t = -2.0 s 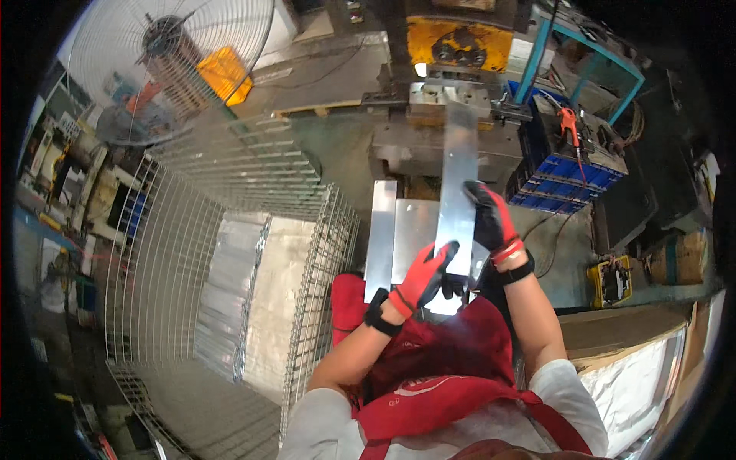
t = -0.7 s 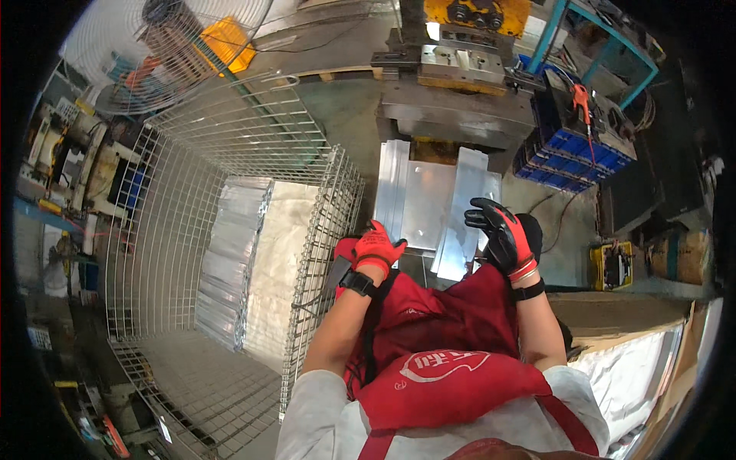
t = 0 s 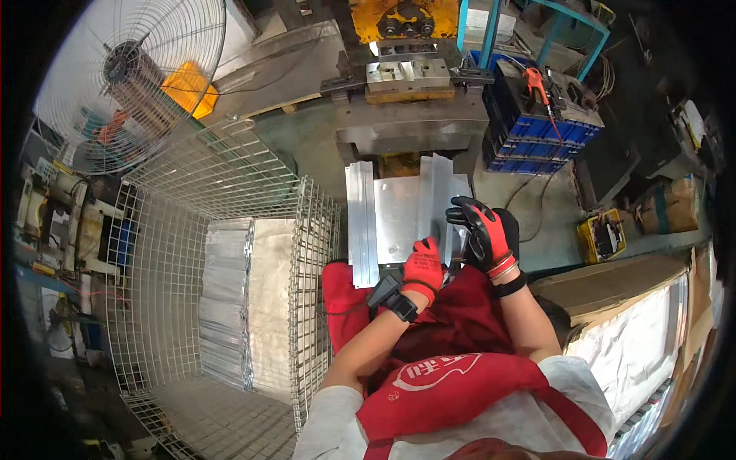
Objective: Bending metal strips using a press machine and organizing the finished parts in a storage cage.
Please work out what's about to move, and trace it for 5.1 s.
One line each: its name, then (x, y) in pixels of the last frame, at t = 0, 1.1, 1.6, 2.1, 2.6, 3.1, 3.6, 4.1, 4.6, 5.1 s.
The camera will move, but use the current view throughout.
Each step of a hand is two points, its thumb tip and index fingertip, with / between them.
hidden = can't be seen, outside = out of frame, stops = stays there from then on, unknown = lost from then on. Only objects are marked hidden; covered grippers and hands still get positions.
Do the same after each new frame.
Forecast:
flat silver metal strip: (435, 212) (420, 143) (420, 139) (419, 134) (422, 153) (414, 128) (418, 135) stops
left hand: (446, 266)/(428, 244) (422, 192)/(440, 196) (425, 184)/(441, 188) (424, 180)/(440, 185) (432, 228)/(439, 220) (409, 180)/(422, 176) (426, 175)/(432, 178) (419, 169)/(437, 173) (427, 170)/(439, 171) (422, 166)/(436, 167)
right hand: (472, 208)/(457, 202) (430, 139)/(422, 139) (432, 147)/(419, 149) (425, 142)/(417, 143) (430, 172)/(424, 169) (414, 131)/(418, 144) (423, 124)/(423, 138) (423, 121)/(426, 136) (430, 142)/(424, 150) (427, 137)/(426, 146)

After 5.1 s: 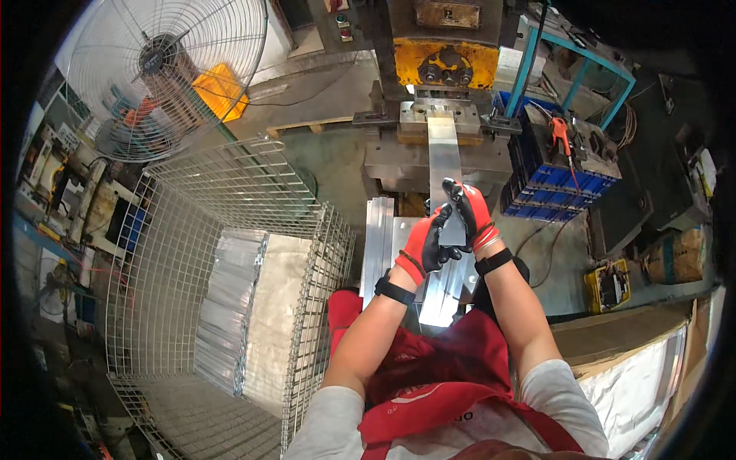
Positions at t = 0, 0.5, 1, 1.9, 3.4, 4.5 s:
left hand: (445, 212)/(458, 214) (444, 214)/(457, 214) (445, 213)/(459, 216) (435, 260)/(428, 263) (448, 220)/(463, 225) (447, 217)/(459, 217)
right hand: (453, 183)/(451, 192) (453, 186)/(447, 192) (454, 188)/(444, 192) (467, 221)/(477, 193) (451, 157)/(448, 167) (450, 165)/(445, 174)

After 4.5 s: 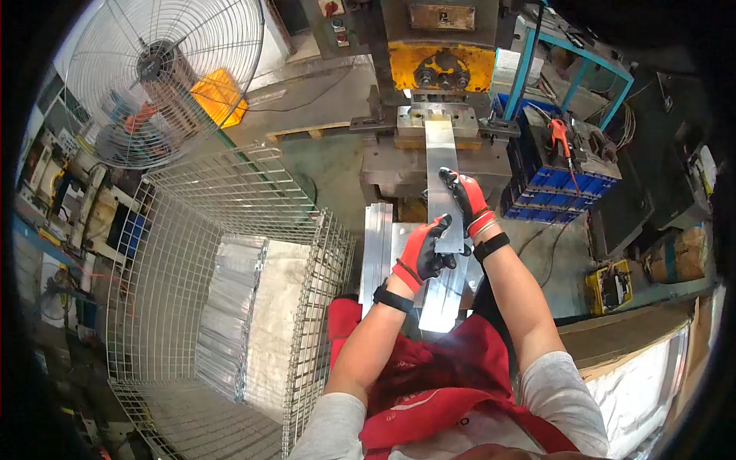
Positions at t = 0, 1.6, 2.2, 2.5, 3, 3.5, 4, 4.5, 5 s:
flat silver metal strip: (444, 186) (440, 182) (441, 198) (441, 249) (394, 267) (384, 259) stops
flat silver metal strip: hidden hidden hidden hidden hidden (445, 271) (450, 265) (448, 265) (469, 242)
left hand: (444, 223)/(456, 223) (443, 222)/(457, 224) (452, 278)/(456, 248) (439, 327)/(409, 291) (413, 329)/(382, 310) (404, 301)/(373, 282) (445, 315)/(424, 301) (451, 327)/(427, 290) (454, 312)/(461, 296)
right hand: (447, 170)/(442, 179) (454, 177)/(444, 176) (454, 191)/(445, 190) (452, 257)/(455, 264) (432, 279)/(425, 270) (465, 275)/(456, 270) (448, 274)/(473, 256) (454, 262)/(471, 244) (478, 255)/(501, 233)

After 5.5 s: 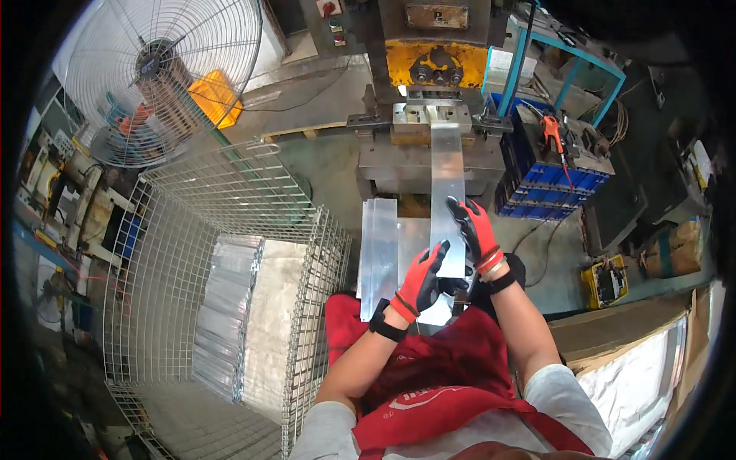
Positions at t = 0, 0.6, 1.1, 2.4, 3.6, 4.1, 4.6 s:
flat silver metal strip: (449, 200) (437, 186) (440, 182) (440, 180) (442, 199) (439, 183) (439, 182)
left hand: (438, 247)/(449, 246) (433, 228)/(440, 236) (439, 220)/(444, 223) (437, 214)/(447, 218) (438, 258)/(456, 259) (436, 219)/(452, 229) (436, 217)/(446, 223)
right hand: (457, 207)/(449, 203) (448, 202)/(439, 190) (449, 187)/(440, 188) (448, 188)/(438, 185) (454, 186)/(452, 192) (449, 182)/(438, 178) (448, 189)/(439, 186)

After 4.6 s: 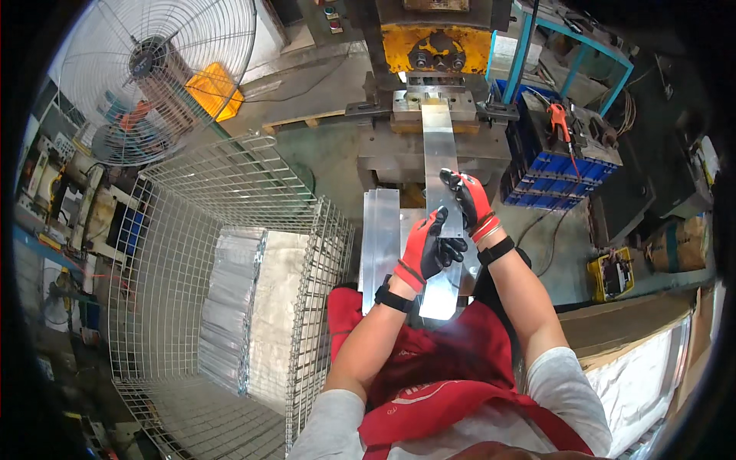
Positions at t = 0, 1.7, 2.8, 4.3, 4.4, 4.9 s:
flat silver metal strip: (442, 171) (437, 268) (383, 245) stops
flat silver metal strip: hidden hidden (449, 248) (447, 187) (444, 183) (442, 175)
left hand: (438, 209)/(449, 215) (427, 325)/(440, 311) (452, 295)/(423, 265) (441, 245)/(446, 239) (441, 236)/(447, 235) (439, 216)/(449, 222)
right hand: (452, 179)/(442, 176) (447, 262)/(428, 255) (503, 244)/(489, 235) (457, 175)/(448, 173) (453, 170)/(444, 169) (453, 177)/(442, 174)

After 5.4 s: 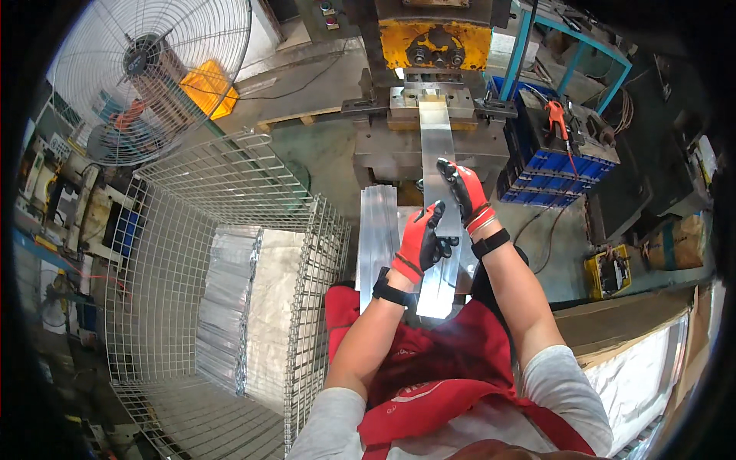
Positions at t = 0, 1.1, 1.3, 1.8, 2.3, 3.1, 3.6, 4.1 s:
flat silver metal strip: (439, 169) (444, 167) (442, 201) (444, 231) (439, 182) (436, 173) (436, 172) (441, 163)
left hand: (436, 204)/(448, 211) (437, 218)/(445, 218) (432, 264)/(430, 259) (375, 255)/(350, 224) (442, 251)/(442, 227) (433, 211)/(441, 219) (427, 212)/(435, 220) (439, 212)/(444, 219)
right hand: (445, 167)/(437, 166) (454, 182)/(443, 171) (461, 206)/(470, 174) (454, 241)/(458, 233) (444, 156)/(440, 159) (442, 167)/(435, 171) (439, 165)/(437, 175) (444, 161)/(444, 171)

